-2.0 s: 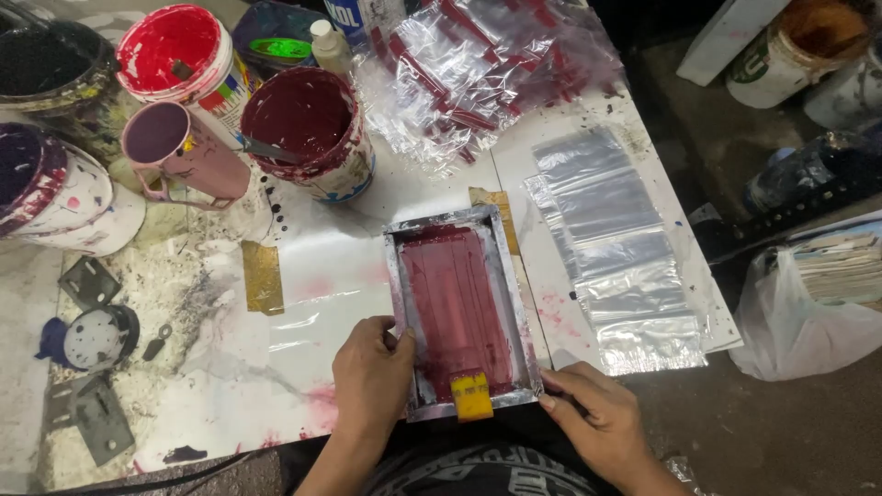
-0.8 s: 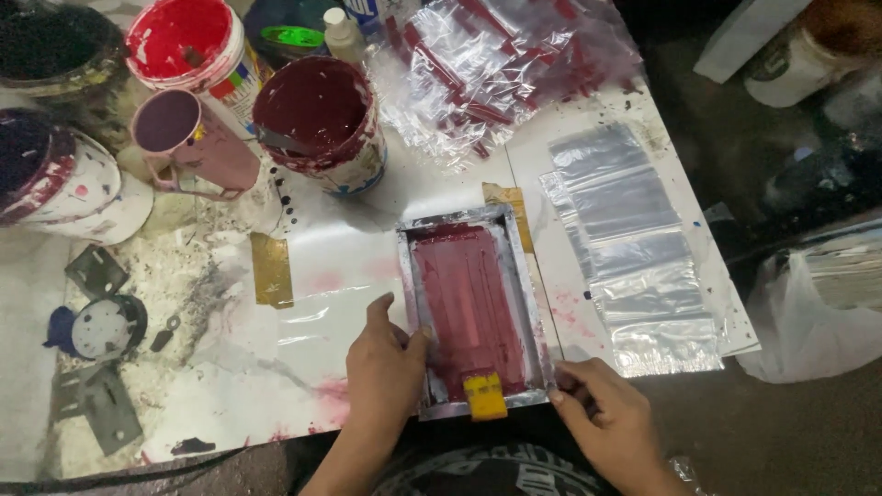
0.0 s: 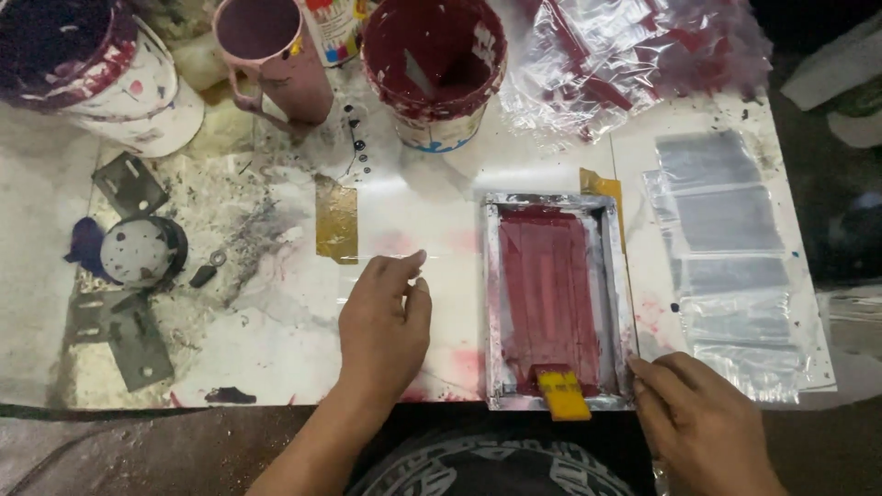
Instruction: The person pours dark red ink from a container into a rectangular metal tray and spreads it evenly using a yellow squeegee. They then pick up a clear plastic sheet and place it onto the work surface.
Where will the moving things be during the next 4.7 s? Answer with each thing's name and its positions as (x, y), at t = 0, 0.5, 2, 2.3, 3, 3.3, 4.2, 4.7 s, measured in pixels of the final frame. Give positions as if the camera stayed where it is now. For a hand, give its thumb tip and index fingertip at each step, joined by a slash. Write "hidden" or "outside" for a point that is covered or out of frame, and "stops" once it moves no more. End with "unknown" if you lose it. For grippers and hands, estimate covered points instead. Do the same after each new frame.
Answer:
yellow squeegee: (561, 393) (561, 393) (561, 393) (561, 393) (558, 390) (555, 369) (573, 233) (547, 233)
left hand: (421, 285)/(427, 257) (473, 361)/(468, 327) (490, 379)/(505, 322) (494, 383)/(502, 330) (515, 363)/(497, 294) (526, 411)/(497, 302) stops
right hand: (641, 390)/(633, 359) (631, 387)/(629, 360) (623, 385)/(632, 336) (625, 383)/(632, 334) (566, 424)/(567, 374) (571, 375)/(560, 362) (589, 239)/(585, 229) (563, 233)/(552, 216)

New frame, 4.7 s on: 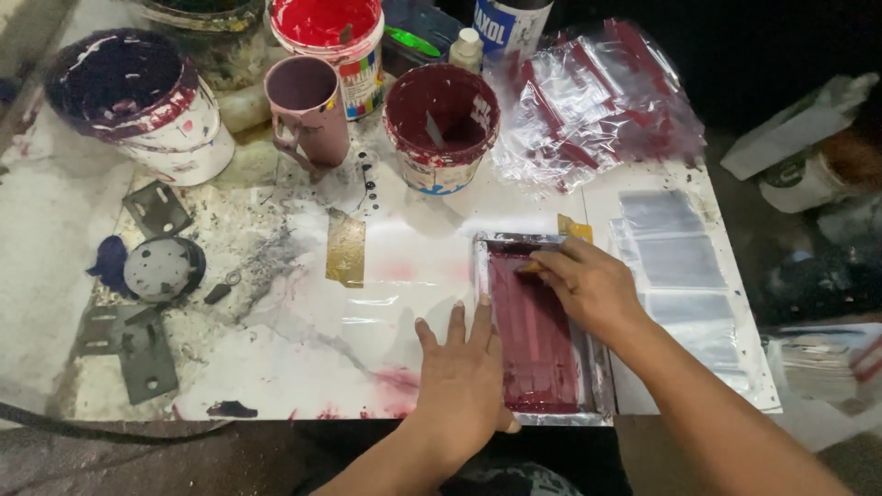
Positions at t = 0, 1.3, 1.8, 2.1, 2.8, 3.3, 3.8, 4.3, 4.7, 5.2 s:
yellow squeegee: (532, 267) (543, 255) (527, 282) (540, 387) (547, 267) (547, 266) (532, 249) (540, 396) (538, 341) (544, 258)
right hand: (546, 268)/(536, 253) (561, 266)/(561, 253) (545, 289)/(524, 281) (564, 396)/(543, 387) (544, 269)/(546, 246) (551, 275)/(550, 254) (545, 249)/(538, 246) (561, 398)/(545, 392) (546, 343)/(538, 350) (540, 264)/(548, 248)

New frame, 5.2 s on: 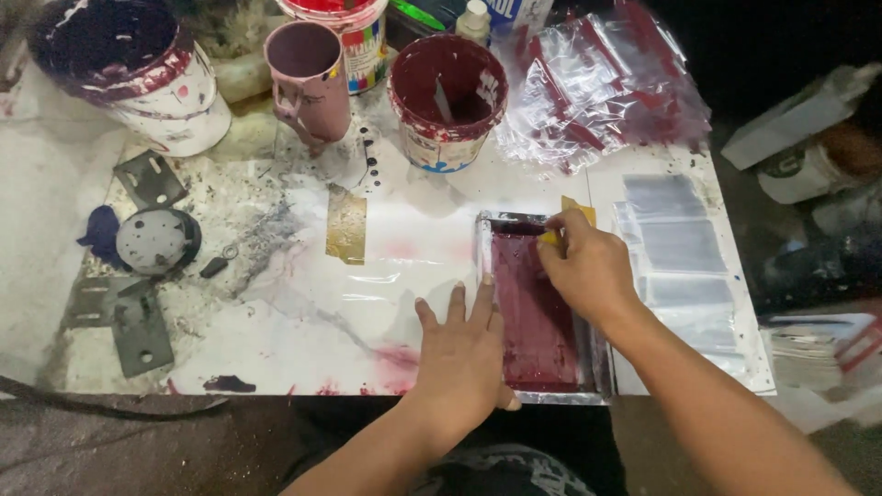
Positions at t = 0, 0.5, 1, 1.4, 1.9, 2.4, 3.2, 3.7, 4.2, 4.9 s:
yellow squeegee: (549, 238) (545, 250) (533, 234) (535, 336) (544, 374) (554, 295) (555, 365) (538, 267) (524, 301) (535, 233)
right hand: (544, 245)/(552, 229) (544, 252)/(552, 240) (552, 232)/(555, 239) (551, 348)/(541, 333) (547, 399)/(539, 381) (563, 297)/(559, 288) (572, 379)/(554, 364) (555, 263)/(550, 258) (534, 302)/(526, 298) (548, 231)/(542, 230)

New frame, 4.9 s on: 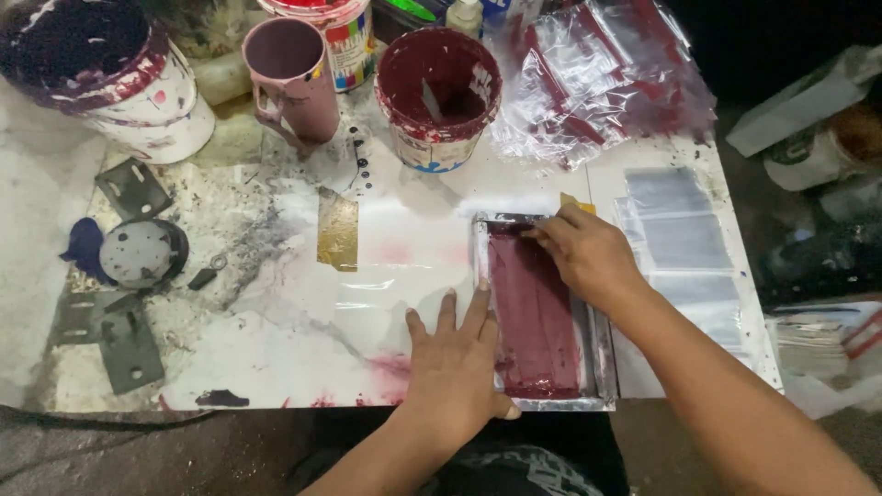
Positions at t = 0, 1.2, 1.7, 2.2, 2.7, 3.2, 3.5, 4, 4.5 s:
yellow squeegee: (532, 234) (547, 380) (534, 238) (540, 237) (532, 245) (544, 229) (533, 250) (535, 379) (542, 393)
left hand: (517, 417)/(492, 316) (515, 415)/(490, 311) (515, 418)/(491, 318) (516, 417)/(491, 316) (517, 418)/(493, 316) (517, 417)/(489, 324) (518, 417)/(490, 321) (517, 414)/(490, 311) (515, 382)/(489, 306)
right hand: (545, 232)/(539, 231) (562, 383)/(553, 375) (553, 243)/(551, 235) (560, 248)/(560, 241) (541, 242)/(536, 237) (569, 231)/(557, 229) (545, 253)/(538, 250) (556, 401)/(536, 385) (543, 425)/(549, 378)

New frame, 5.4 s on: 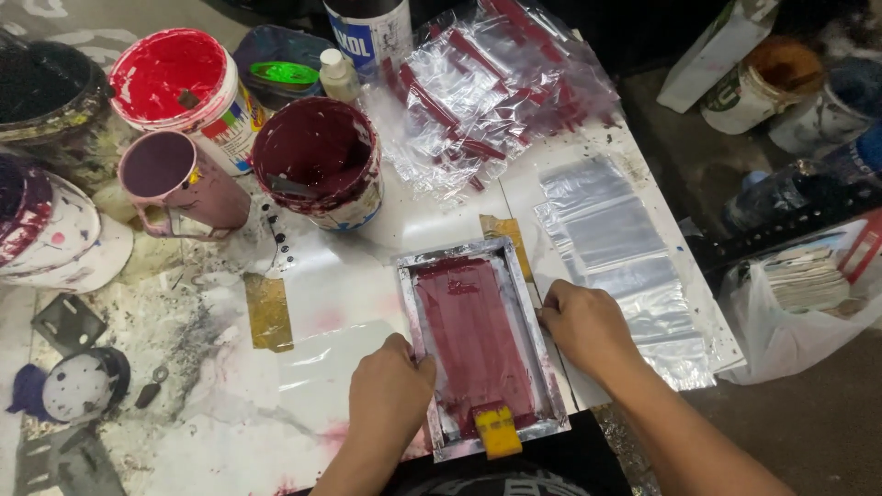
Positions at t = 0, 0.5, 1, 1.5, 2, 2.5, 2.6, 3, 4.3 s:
rectangular metal screen frame: (478, 346) (482, 344) (423, 339) (378, 368) (396, 370) (406, 366) stops
left hand: (423, 361)/(411, 370) (426, 359)/(415, 367) (363, 366)/(351, 366) (325, 397)/(315, 396) (342, 395)/(330, 399) (350, 391)/(336, 407) (350, 389)/(340, 408) (345, 389)/(334, 409) (354, 388)/(343, 400)
right hand: (546, 309)/(553, 317) (546, 308)/(551, 315) (544, 312)/(554, 315) (527, 385)/(521, 374) (497, 449)/(492, 425) (492, 458)/(486, 430) stops

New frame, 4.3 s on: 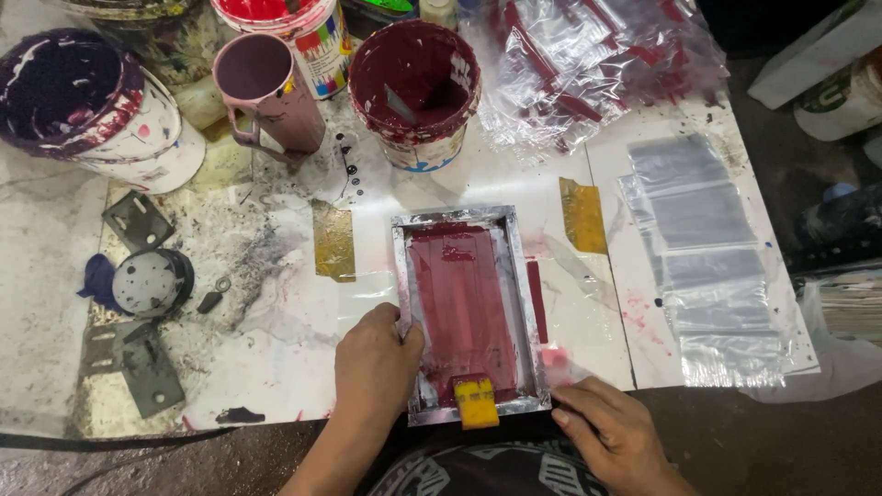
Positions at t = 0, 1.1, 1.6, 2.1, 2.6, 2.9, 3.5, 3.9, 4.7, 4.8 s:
rectangular metal screen frame: (467, 314) (468, 316) (469, 315) (469, 315) (474, 312) (489, 319) stops
tub of dark red ink: (415, 94) (415, 94) (415, 94) (415, 94) (415, 94) (415, 94) (420, 90) (429, 91) (403, 278) (400, 282)
ink-stained metal spatula: (398, 103) (398, 103) (398, 103) (398, 103) (398, 103) (398, 103) (398, 103) (427, 147) (434, 378) (435, 386)
left hand: (414, 327)/(401, 337) (413, 329)/(400, 337) (415, 329)/(401, 331) (414, 328)/(402, 344) (420, 322)/(392, 311) (402, 310)/(383, 285) (367, 139)/(360, 115) (350, 108)/(357, 93) (266, 267)/(358, 210) (261, 275)/(353, 216)
right hand: (558, 413)/(553, 390) (557, 413)/(552, 392) (558, 413)/(552, 392) (556, 413)/(550, 391) (561, 410)/(554, 388) (570, 370)/(561, 357) (480, 153)/(483, 118) (479, 152)/(470, 116) (594, 312)/(573, 270) (521, 437)/(522, 375)

